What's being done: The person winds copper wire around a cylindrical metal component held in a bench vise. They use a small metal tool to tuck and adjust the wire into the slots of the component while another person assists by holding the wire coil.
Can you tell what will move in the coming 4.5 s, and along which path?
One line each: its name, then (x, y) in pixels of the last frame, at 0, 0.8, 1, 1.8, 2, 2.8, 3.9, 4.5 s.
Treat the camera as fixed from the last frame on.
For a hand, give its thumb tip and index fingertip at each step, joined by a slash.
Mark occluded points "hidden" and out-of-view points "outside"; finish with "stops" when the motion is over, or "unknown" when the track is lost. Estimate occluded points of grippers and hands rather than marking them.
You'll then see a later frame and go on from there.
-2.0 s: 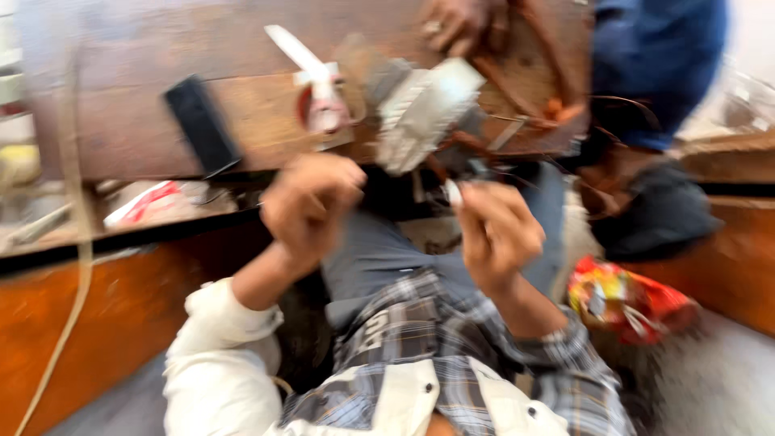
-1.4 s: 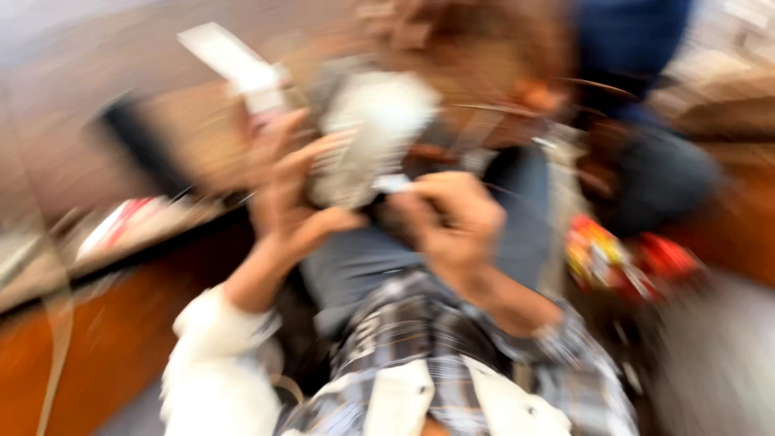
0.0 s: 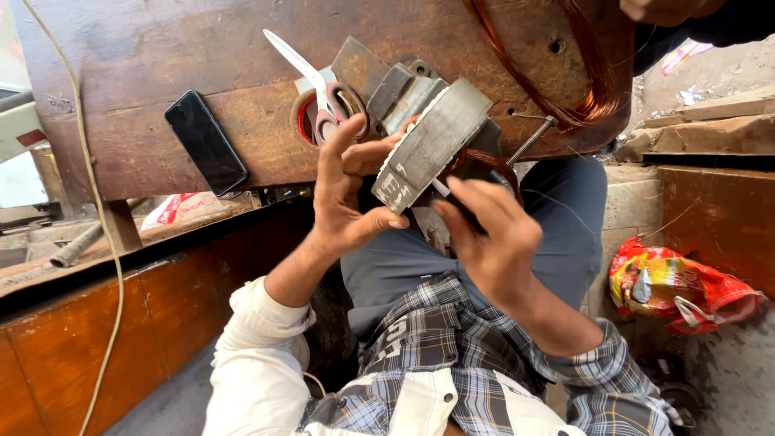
pink-handled scissors: (322, 94) (322, 94) (322, 94) (322, 94) (322, 94) (322, 94) (322, 94) (300, 87)
small white insulation paper piece: hidden hidden hidden hidden hidden (281, 178) (409, 301) (327, 246)
small copper wire coil: (482, 176) (460, 187) (449, 191) (456, 218) stops
left hand: (402, 229)/(355, 114) (381, 119)/(394, 83) (418, 134)/(425, 103) (317, 131)/(309, 122) (322, 120)/(317, 103) (271, 180)/(274, 164) (403, 300)/(404, 298) (317, 241)/(316, 222)
right hand: (439, 198)/(451, 179) (471, 195)/(458, 177) (452, 193)/(445, 179) (357, 279)/(351, 273) (355, 280)/(348, 276) (290, 173)/(273, 152) (416, 303)/(418, 299) (310, 168)/(303, 146)

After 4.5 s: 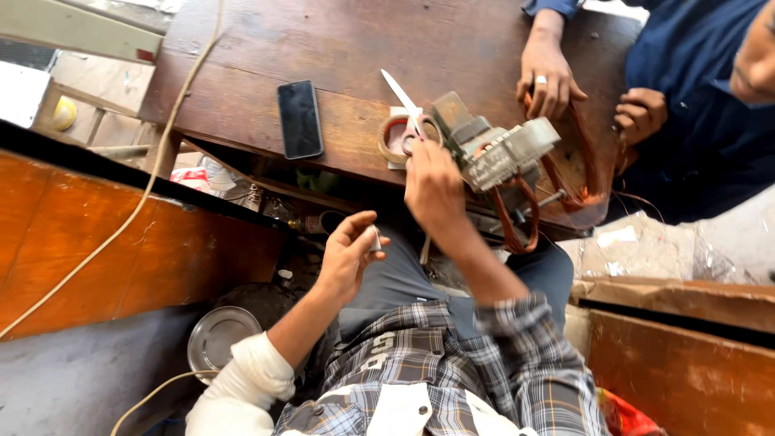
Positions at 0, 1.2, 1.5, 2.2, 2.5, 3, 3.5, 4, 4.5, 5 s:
pink-handled scissors: (414, 119) (399, 248) (403, 252) (399, 244) (406, 147) (416, 130) stops
small white insulation paper piece: (375, 241) (386, 224) (387, 227) (386, 230) (381, 244) (396, 258) (415, 274) (437, 294) (562, 198) (544, 173)
left hand: (371, 232)/(375, 218) (381, 223)/(382, 207) (382, 224)/(385, 208) (379, 230)/(382, 219) (375, 246)/(376, 237) (374, 246)/(378, 233) (382, 275)/(384, 257) (430, 299)/(436, 289) (460, 186)/(447, 120) (512, 170)/(522, 100)
right hand: (411, 164)/(415, 147) (384, 314)/(396, 248) (389, 300)/(397, 250) (384, 294)/(399, 234) (420, 190)/(425, 162) (378, 261)/(370, 241) (395, 274)/(393, 262) (436, 300)/(443, 289) (566, 205)/(577, 201) (542, 183)/(550, 178)

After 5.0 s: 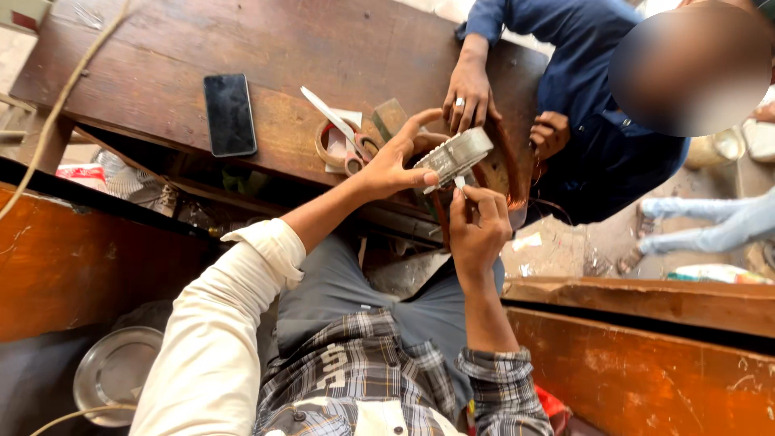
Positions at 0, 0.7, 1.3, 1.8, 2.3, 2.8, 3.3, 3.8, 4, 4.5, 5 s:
small copper wire coil: (443, 208) (443, 208) (443, 208) (443, 208) (443, 208) (437, 227) (440, 215) (433, 227) (433, 230) (422, 235) (436, 231)
left hand: (431, 180)/(440, 111) (431, 179)/(441, 116) (424, 182)/(435, 120) (419, 188)/(428, 125) (427, 185)/(436, 122) (422, 168)/(436, 159) (422, 175)/(437, 159) (413, 177)/(430, 152) (418, 181)/(427, 163) (427, 188)/(433, 175) (427, 180)/(440, 158)
right hand: (458, 192)/(466, 187) (455, 186)/(461, 186) (459, 189)/(461, 181) (448, 186)/(453, 185) (461, 186)/(465, 182) (442, 205)/(443, 194) (439, 225)/(459, 206) (417, 260)/(449, 230) (423, 265)/(447, 233) (418, 274)/(439, 241) (563, 307)/(595, 260)

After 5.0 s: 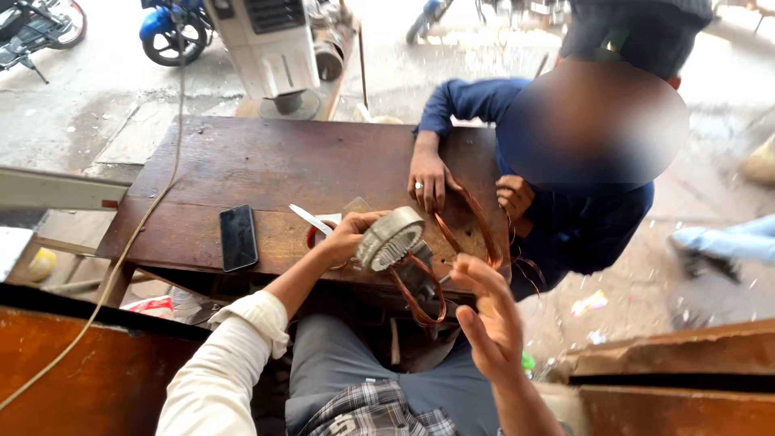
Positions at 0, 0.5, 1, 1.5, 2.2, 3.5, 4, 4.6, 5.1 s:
small copper wire coil: (418, 291) (418, 291) (418, 291) (415, 283) (404, 275) (432, 272) (422, 282) (415, 288) (415, 282)
left hand: (387, 238)/(399, 219) (386, 227)/(397, 219) (388, 223)/(396, 222) (389, 231)/(398, 224) (387, 231)/(398, 221) (403, 283)/(364, 221) (405, 260)/(364, 227) (396, 257)/(334, 219) (389, 258)/(337, 209)
right hand: (457, 305)/(474, 261) outside (403, 251)/(401, 241) (407, 259)/(402, 246) (401, 268)/(399, 246) (411, 297)/(419, 281) (397, 306)/(405, 288) (380, 310)/(393, 291) (375, 305)/(391, 286)

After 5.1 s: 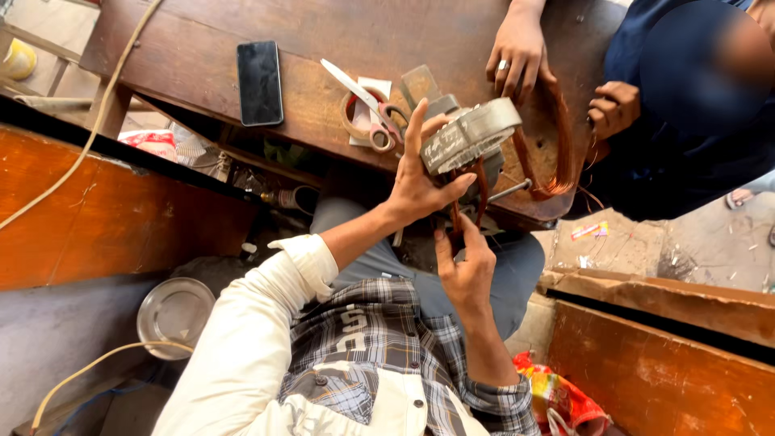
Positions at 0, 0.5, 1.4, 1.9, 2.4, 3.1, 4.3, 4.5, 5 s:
small copper wire coil: (467, 200) (470, 197) (475, 205) (475, 205) (482, 207) (475, 209) (474, 212) (468, 216) (465, 224)
left hand: (469, 181)/(419, 104) (472, 175)/(449, 117) (477, 169)/(449, 119) (479, 245)/(463, 201) (480, 253)/(507, 243) (455, 241)/(480, 246) (465, 268)/(478, 251) (481, 294)/(489, 253) (482, 293)/(489, 261)
right hand: (438, 230)/(458, 211) (439, 230)/(456, 211) (478, 252)/(529, 203) (755, 274)/(683, 201) (651, 240)/(636, 203) (551, 197)/(547, 191) (551, 176)/(560, 162) (498, 216)/(496, 190) (473, 218)/(474, 197)

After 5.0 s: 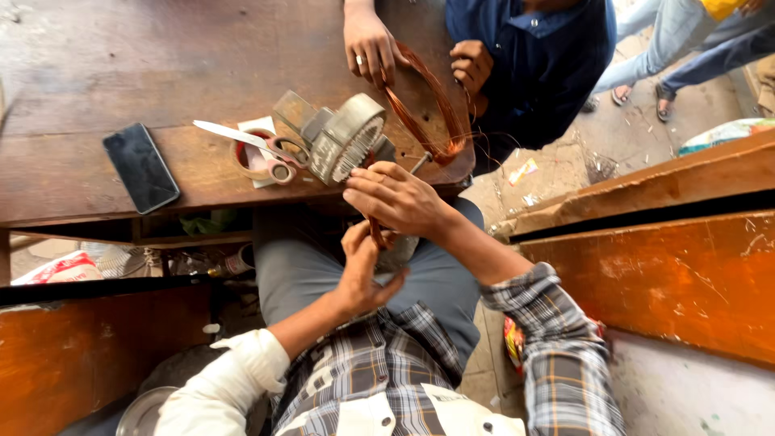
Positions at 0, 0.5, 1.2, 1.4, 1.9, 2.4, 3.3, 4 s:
small copper wire coil: (378, 216) (384, 185) (376, 167) (369, 161) (379, 155) (361, 163) (367, 167) (371, 175)
left hand: (404, 271)/(392, 240) (363, 188)/(365, 163) (311, 70)/(317, 54) (339, 139)/(351, 135) (339, 133)/(344, 132) (335, 125)/(352, 105) (334, 134)/(348, 126) (333, 132)/(348, 123)
right hand: (361, 210)/(349, 192) (364, 210)/(400, 185) (348, 183)/(384, 165) (347, 176)/(379, 151) (374, 155)/(382, 134) (366, 149)/(368, 129) (369, 145)/(371, 136) (371, 149)/(373, 141)

